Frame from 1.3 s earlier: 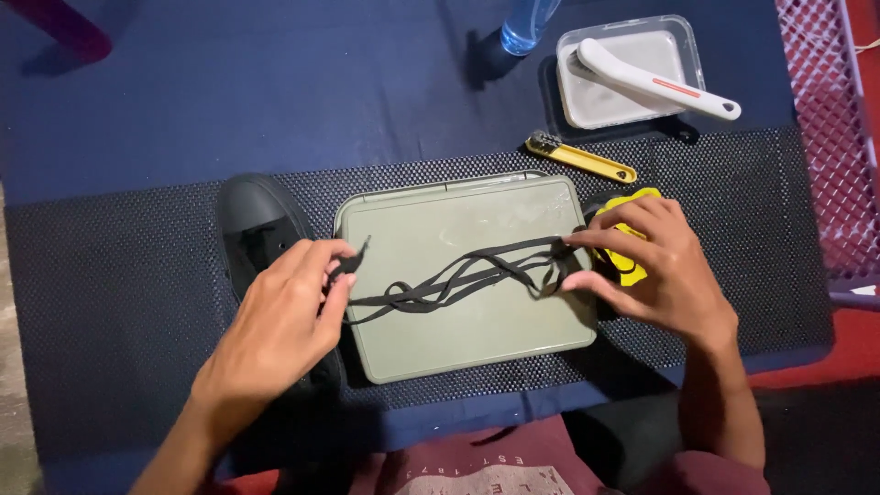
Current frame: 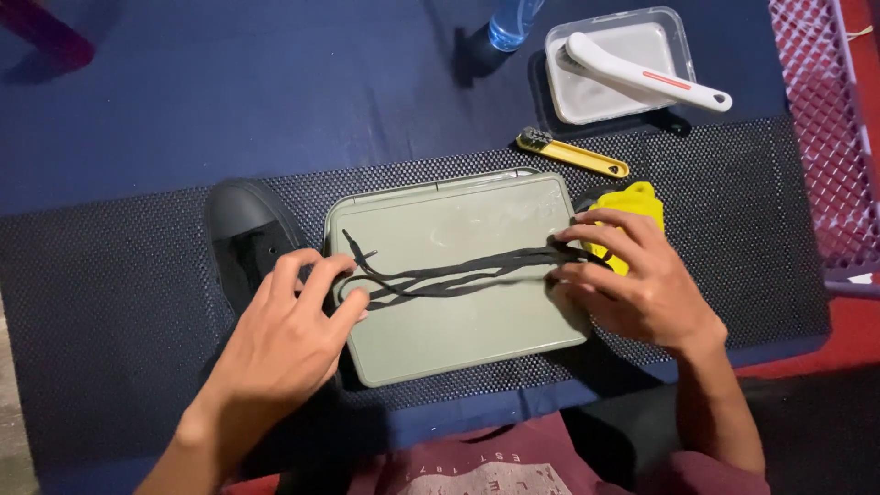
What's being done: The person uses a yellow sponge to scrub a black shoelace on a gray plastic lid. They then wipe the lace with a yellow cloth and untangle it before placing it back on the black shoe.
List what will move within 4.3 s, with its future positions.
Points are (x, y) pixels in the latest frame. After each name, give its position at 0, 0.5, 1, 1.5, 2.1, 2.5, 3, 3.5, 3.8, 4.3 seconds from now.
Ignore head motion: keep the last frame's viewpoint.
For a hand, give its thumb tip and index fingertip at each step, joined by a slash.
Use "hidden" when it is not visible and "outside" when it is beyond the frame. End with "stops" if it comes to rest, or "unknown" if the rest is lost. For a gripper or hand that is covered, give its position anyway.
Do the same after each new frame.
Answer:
black shoelace: (461, 275) (464, 282) (462, 282) (489, 316) (252, 283) (201, 332) (181, 362) (234, 325) (277, 295) (196, 335)
left hand: (318, 315)/(343, 303) (371, 298)/(372, 301) (395, 313)/(398, 302) (476, 331)/(469, 309) (175, 298)/(208, 265) (181, 380)/(170, 365) (160, 426)/(143, 414) (276, 317)/(292, 282) (244, 315)/(269, 288) (159, 363)/(150, 314)
right hand: (561, 283)/(561, 272) (567, 263)/(549, 245) (565, 262)/(546, 261) (562, 311)/(544, 287) (551, 283)/(548, 242) (573, 265)/(572, 239) (640, 256)/(641, 234) (617, 291)/(611, 261) (619, 290)/(612, 265) (596, 300)/(584, 264)

